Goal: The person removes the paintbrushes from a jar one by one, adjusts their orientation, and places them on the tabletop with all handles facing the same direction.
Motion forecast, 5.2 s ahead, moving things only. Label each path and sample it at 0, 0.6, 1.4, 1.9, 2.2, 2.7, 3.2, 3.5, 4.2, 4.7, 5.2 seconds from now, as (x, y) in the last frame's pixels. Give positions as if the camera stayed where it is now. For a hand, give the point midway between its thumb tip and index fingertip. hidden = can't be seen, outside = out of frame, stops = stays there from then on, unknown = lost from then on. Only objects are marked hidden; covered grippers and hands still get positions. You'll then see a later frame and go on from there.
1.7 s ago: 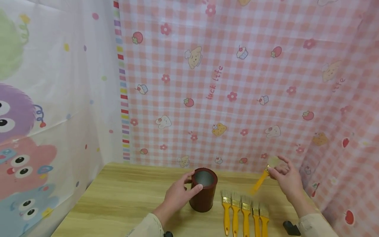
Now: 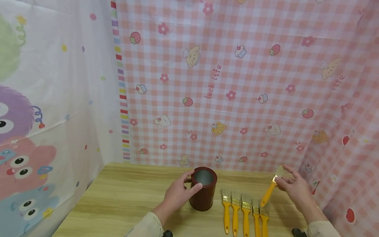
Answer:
yellow-handled paintbrush: (272, 187) (273, 196) (275, 220) stops
right hand: (274, 168) (271, 176) (268, 202) stops

